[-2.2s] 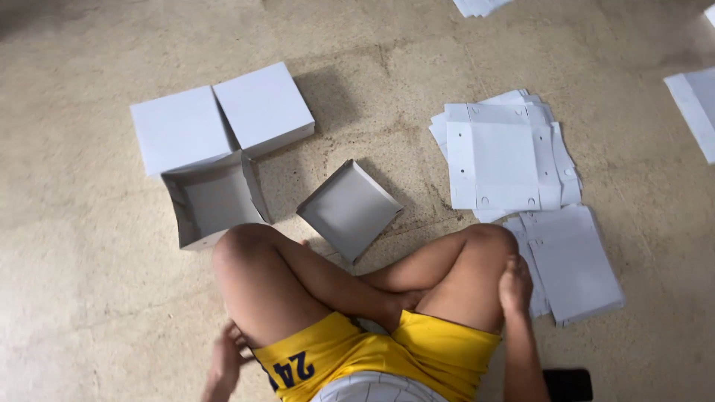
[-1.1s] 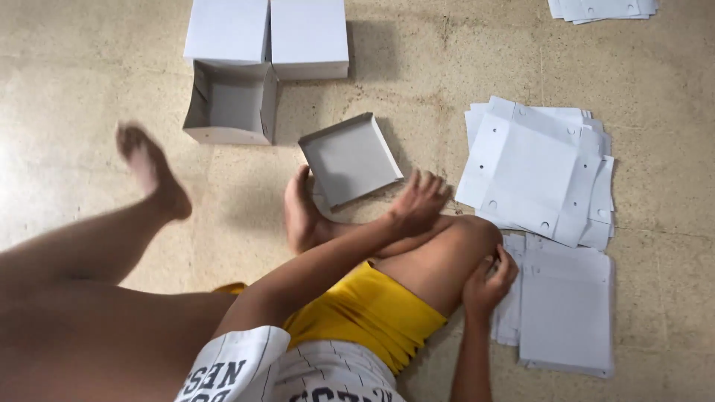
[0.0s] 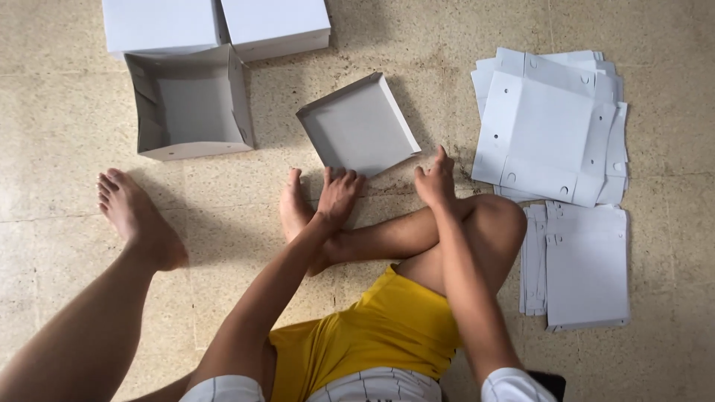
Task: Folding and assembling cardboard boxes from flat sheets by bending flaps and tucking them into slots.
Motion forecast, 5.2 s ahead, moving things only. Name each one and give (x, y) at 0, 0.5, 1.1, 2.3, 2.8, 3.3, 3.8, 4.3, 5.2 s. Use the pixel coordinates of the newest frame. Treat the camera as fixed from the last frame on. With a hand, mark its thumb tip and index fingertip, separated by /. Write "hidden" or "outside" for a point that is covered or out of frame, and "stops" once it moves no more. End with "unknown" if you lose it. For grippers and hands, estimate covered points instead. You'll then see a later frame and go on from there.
shallow white cardboard box lid: (359, 126) (361, 133) (366, 113) (375, 126) (355, 132) (353, 134) (349, 128) (347, 124) (343, 124)
left hand: (355, 187)/(358, 183) (355, 197)/(361, 176) (331, 166)/(331, 152) (360, 191)/(362, 187) (370, 199)/(367, 196) (371, 203)/(369, 197) (375, 185)/(373, 179) (375, 181)/(375, 177) (368, 176)/(373, 172)
right hand: (418, 169)/(439, 145) (414, 159)/(419, 135) (411, 159)/(415, 145) (369, 185)/(383, 177) (375, 185)/(382, 177) (375, 189)/(375, 185) (384, 174)/(381, 181) (375, 177)/(373, 178) (376, 180)/(375, 177)

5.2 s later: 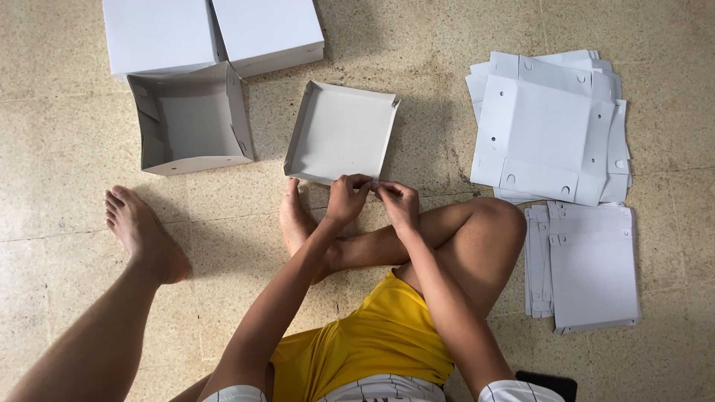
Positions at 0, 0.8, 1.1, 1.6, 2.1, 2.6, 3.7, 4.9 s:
shallow white cardboard box lid: (343, 134) (338, 134) (338, 134) (345, 135) (362, 114) (408, 131) (381, 145) (371, 148)
left hand: (370, 184)/(375, 180) (367, 182)/(370, 179) (367, 183)/(370, 175) (373, 181)/(379, 172) (379, 179)/(380, 181) (379, 193)/(382, 193) (412, 195)/(415, 188) (415, 189)/(420, 190)
right hand: (377, 187)/(376, 184) (375, 191)/(375, 183) (373, 190)/(374, 182) (377, 185)/(380, 169) (378, 183)/(383, 164) (430, 168)/(456, 155) (417, 190)/(418, 177) (421, 195)/(424, 192)

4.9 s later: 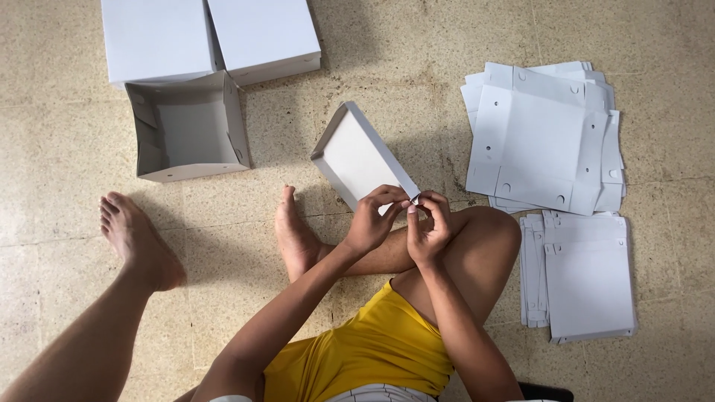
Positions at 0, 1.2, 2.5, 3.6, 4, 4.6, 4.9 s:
shallow white cardboard box lid: (363, 159) (350, 162) (383, 173) (369, 188) (386, 176) (440, 158) (420, 161)
left hand: (407, 200)/(412, 200) (396, 199)/(397, 202) (370, 231)/(371, 238) (332, 220)/(334, 203) (348, 215)/(349, 197) (396, 178)/(395, 180) (376, 202)/(383, 189)
right hand: (413, 205)/(416, 203) (397, 212)/(407, 199) (434, 178)/(444, 160) (433, 181)/(430, 165) (442, 187)/(439, 177) (481, 190)/(479, 180) (462, 195)/(460, 187)

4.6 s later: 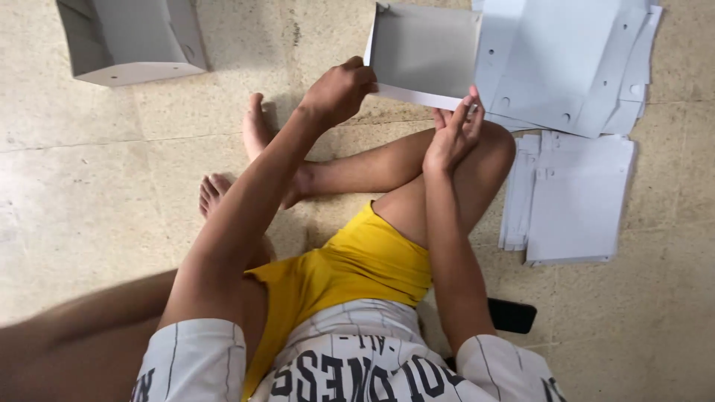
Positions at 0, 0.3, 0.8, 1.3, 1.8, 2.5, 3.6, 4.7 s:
shallow white cardboard box lid: (425, 56) (402, 60) (341, 85) (352, 83) (356, 86) (350, 88) (348, 83) (345, 81)
left hand: (371, 82)/(371, 84) (355, 113)/(363, 98) (362, 147)/(364, 146) (382, 153)/(382, 147) (383, 145)/(391, 138) (377, 144)/(384, 137) (376, 135)/(382, 139) (379, 131)/(385, 131)
right hand: (468, 97)/(470, 85) (444, 104)/(443, 93) (371, 123)/(367, 130) (381, 132)/(389, 124) (394, 133)/(400, 133) (386, 137)/(385, 140) (388, 132)/(385, 138) (388, 131)/(387, 132)

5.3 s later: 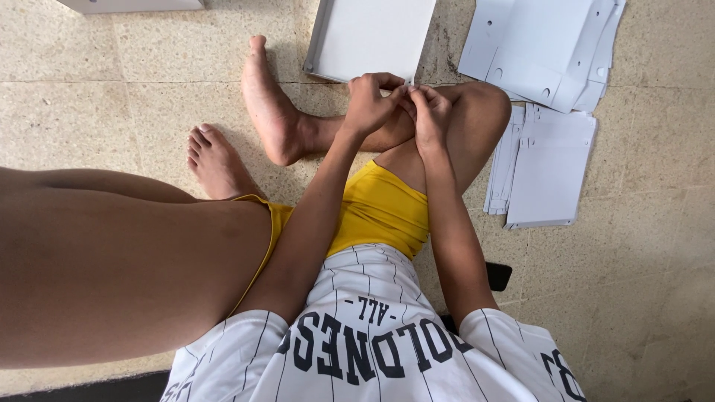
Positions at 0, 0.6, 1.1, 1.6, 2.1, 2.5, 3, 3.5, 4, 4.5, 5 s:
shallow white cardboard box lid: (371, 30) (369, 29) (369, 31) (362, 28) (364, 33) (365, 34) (368, 35) (364, 38) (354, 36) stops

